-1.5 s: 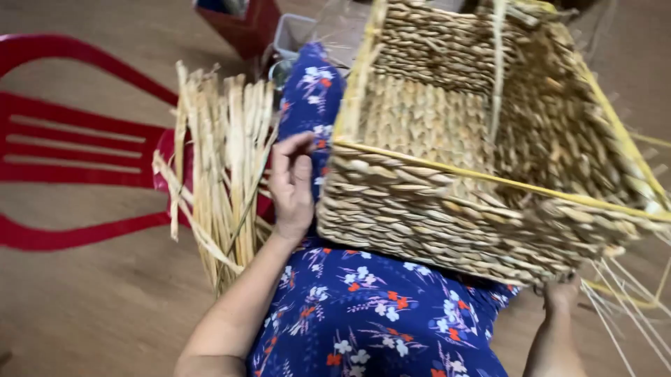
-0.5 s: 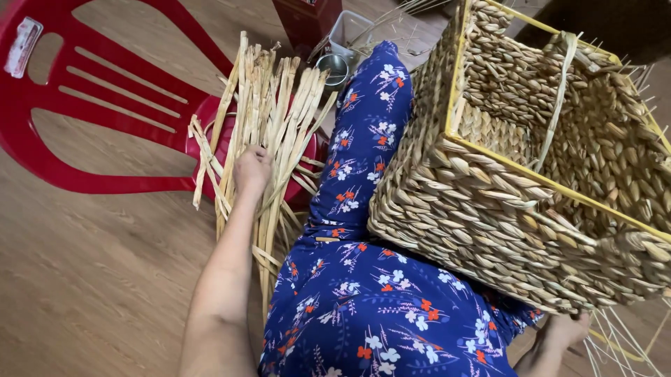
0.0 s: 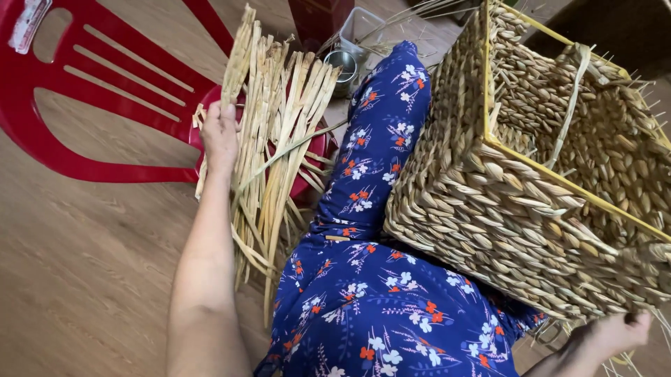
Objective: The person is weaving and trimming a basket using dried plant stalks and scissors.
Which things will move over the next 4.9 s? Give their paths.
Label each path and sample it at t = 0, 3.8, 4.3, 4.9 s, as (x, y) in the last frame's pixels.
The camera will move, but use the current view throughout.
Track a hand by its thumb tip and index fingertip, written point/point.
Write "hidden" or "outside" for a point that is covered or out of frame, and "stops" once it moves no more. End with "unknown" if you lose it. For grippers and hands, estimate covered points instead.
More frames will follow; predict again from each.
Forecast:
woven basket with yellow rim: (545, 173) hidden hidden (623, 102)
bunch of dried stalk offcuts: hidden (498, 212) (493, 230) (575, 252)
right hand: (613, 307)/(619, 304) (488, 227)/(488, 226) (483, 242)/(482, 238) (556, 247)/(550, 241)

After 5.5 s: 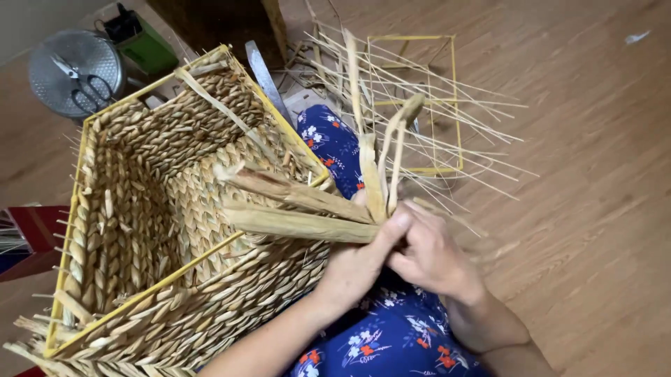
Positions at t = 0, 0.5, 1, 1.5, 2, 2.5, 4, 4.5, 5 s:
large metal scissors: (415, 126) (415, 126) (415, 126) (415, 126) (415, 126) (415, 126) (424, 51) outside hidden
bunch of dried stalk offcuts: (362, 204) (141, 138) outside (207, 145) (219, 175) (155, 219) hidden (39, 155) hidden
yellow wire frame with thin reeds: (417, 107) (417, 107) (417, 107) (417, 107) (454, 94) (472, 93) (465, 38) stops
pale bent dried stalk: hidden hidden hidden hidden hidden (398, 146) (390, 166) (525, 131) outside
left hand: (411, 224)/(398, 209) outside/(15, 115) outside (159, 210)/(171, 193) (151, 268)/(174, 236) (91, 299)/(96, 290) unknown
right hand: (387, 239)/(393, 219) (393, 183)/(390, 146) (336, 112)/(329, 88) (404, 124)/(402, 130) (418, 165)/(413, 171) (482, 133)/(486, 131) (390, 174)/(389, 178) (511, 178)/(501, 166) (279, 205)/(275, 180)

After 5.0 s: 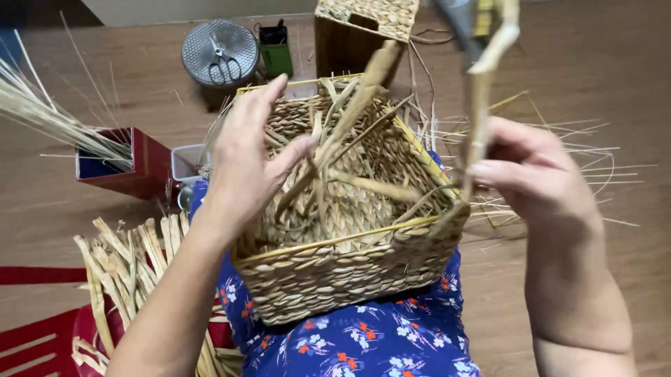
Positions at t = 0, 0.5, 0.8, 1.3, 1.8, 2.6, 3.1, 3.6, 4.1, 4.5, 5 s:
large metal scissors: (467, 26) (275, 132) (331, 151) (342, 125) (422, 109) (423, 110) (435, 106) (392, 130) (408, 89) (404, 121) (424, 190)
long flat dried stalk: hidden hidden hidden hidden hidden hidden (352, 115) (291, 113) (380, 116) (339, 171) (395, 219)
pale bent dried stalk: (480, 105) (379, 200) (415, 108) (297, 69) (299, 117) hidden hidden hidden hidden hidden hidden
left hand: (319, 157)/(289, 92) (349, 167)/(364, 136) (336, 126)/(334, 114) (326, 82)/(329, 80) (317, 109)/(321, 119) (353, 201)/(349, 201) (361, 110)/(369, 102) (234, 53)/(229, 38) (332, 149)/(331, 115) (333, 191)/(344, 176) (387, 229)/(388, 226)
right hand: (490, 167)/(480, 163) (382, 169)/(368, 172) (382, 139)/(372, 141) (380, 149)/(387, 124) (419, 141)/(420, 108) (425, 146)/(423, 121) (431, 137)/(429, 112) (385, 166)/(396, 122) (387, 106)/(390, 97) (389, 139)/(388, 129) (393, 215)/(419, 163)

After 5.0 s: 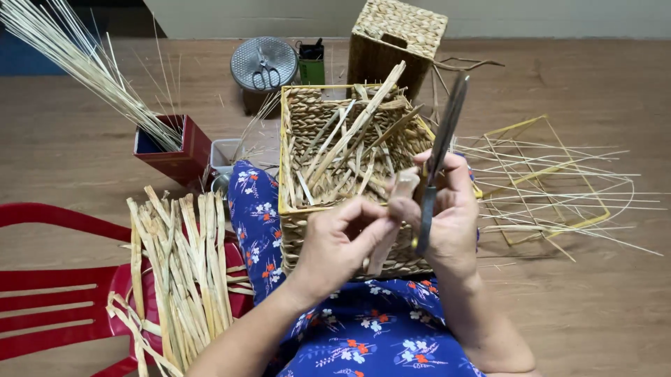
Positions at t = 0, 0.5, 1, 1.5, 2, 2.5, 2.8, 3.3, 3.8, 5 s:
large metal scissors: (436, 168) (394, 196) (374, 222) (379, 226) (402, 210) (424, 212) (418, 206) (410, 223) (403, 233) (382, 171)
long flat dried stalk: (393, 209) (348, 198) (341, 188) (349, 192) (359, 204) (376, 204) (390, 209) (377, 190) (382, 189) (140, 118)
left hand: (385, 219)/(385, 217) (349, 207)/(351, 207) (345, 201)/(348, 197) (349, 200)/(351, 205) (363, 207)/(366, 207) (373, 209)/(384, 201) (379, 217)/(397, 205) (372, 200)/(372, 194) (377, 204)/(376, 201) (111, 148)/(108, 134)
right hand: (393, 205)/(425, 158) (394, 237)/(423, 174) (361, 274)/(382, 208) (371, 267)/(384, 212) (385, 255)/(396, 205) (398, 244)/(410, 202) (403, 244)/(395, 204) (394, 261)/(411, 206) (382, 260)/(395, 212) (394, 173)/(396, 148)

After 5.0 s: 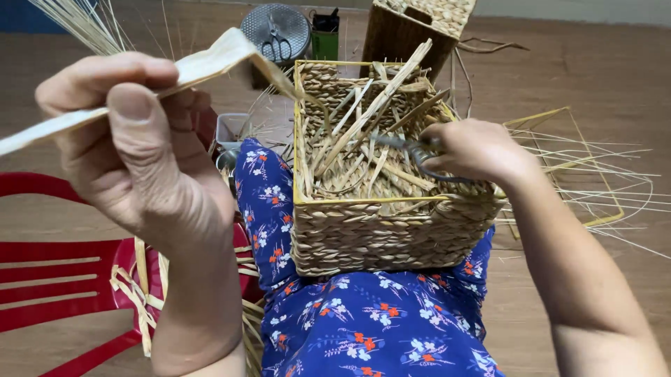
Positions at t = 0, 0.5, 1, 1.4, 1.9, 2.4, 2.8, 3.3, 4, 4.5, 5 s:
large metal scissors: (414, 152) (398, 180) hidden hidden hidden (395, 170) stops
long flat dried stalk: (178, 75) (252, 100) (409, 116) (471, 98) (537, 148) (540, 180) (529, 177) (499, 186) (509, 203) (466, 225) (587, 179)
left hand: (147, 110)/(141, 92) (256, 95)/(240, 39) (410, 116)/(420, 96) (469, 96)/(481, 70) (471, 147)/(478, 140) (405, 145)/(408, 134) (510, 182)/(503, 177) (446, 173)/(434, 175) (385, 173)/(379, 174) (378, 221)/(364, 216) (312, 123)/(287, 88)
right hand: (427, 155)/(431, 128) (415, 196)/(398, 175) (403, 162)/(402, 101) (444, 148)/(460, 115) outside outside/(644, 213) (636, 188)/(578, 173) outside/(670, 222) outside (575, 230)/(564, 231) (544, 188)/(527, 192)

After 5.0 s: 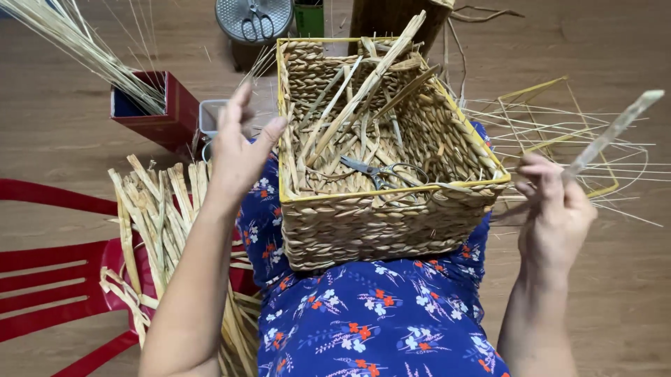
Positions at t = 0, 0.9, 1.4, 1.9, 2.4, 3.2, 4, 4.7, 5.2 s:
woven basket with yellow rim: (383, 157) (384, 135) (387, 143) (379, 139) (380, 134) stops
long flat dried stalk: (577, 168) (549, 155) (586, 238) (401, 260) (395, 254) (378, 230) (367, 220) (355, 215) (352, 212)
left hand: (291, 121)/(262, 84) (310, 132)/(296, 99) (280, 173)/(282, 163) (315, 198)/(313, 185) (320, 201)/(322, 189) (298, 188)/(304, 179) (314, 190)/(313, 181) (315, 194)/(315, 187) (280, 188)/(283, 186)
right hand: (533, 179)/(516, 183) (521, 163)/(495, 163) (612, 220)/(584, 208) (399, 255)/(384, 272) (390, 248)/(375, 270) (378, 220)/(365, 243) (360, 221)/(357, 175) (348, 225)/(316, 183) (360, 218)/(352, 188)

